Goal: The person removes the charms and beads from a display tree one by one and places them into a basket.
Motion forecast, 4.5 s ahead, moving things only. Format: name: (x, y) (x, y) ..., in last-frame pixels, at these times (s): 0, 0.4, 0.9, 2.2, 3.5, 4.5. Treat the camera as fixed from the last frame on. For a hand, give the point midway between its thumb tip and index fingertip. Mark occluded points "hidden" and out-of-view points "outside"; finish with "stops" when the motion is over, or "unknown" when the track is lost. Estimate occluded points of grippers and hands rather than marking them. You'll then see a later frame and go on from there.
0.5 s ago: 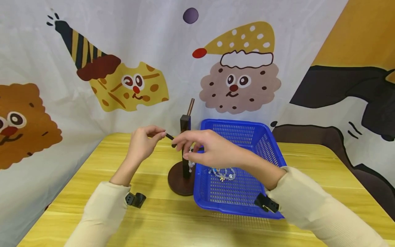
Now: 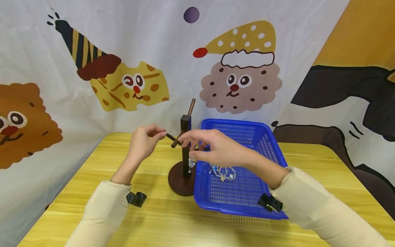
clear beaded bracelet: (192, 161) (192, 161) (192, 161) (192, 162) (212, 157) (232, 144)
right hand: (185, 148) (193, 157) (194, 165) (192, 166) (214, 151) (233, 140)

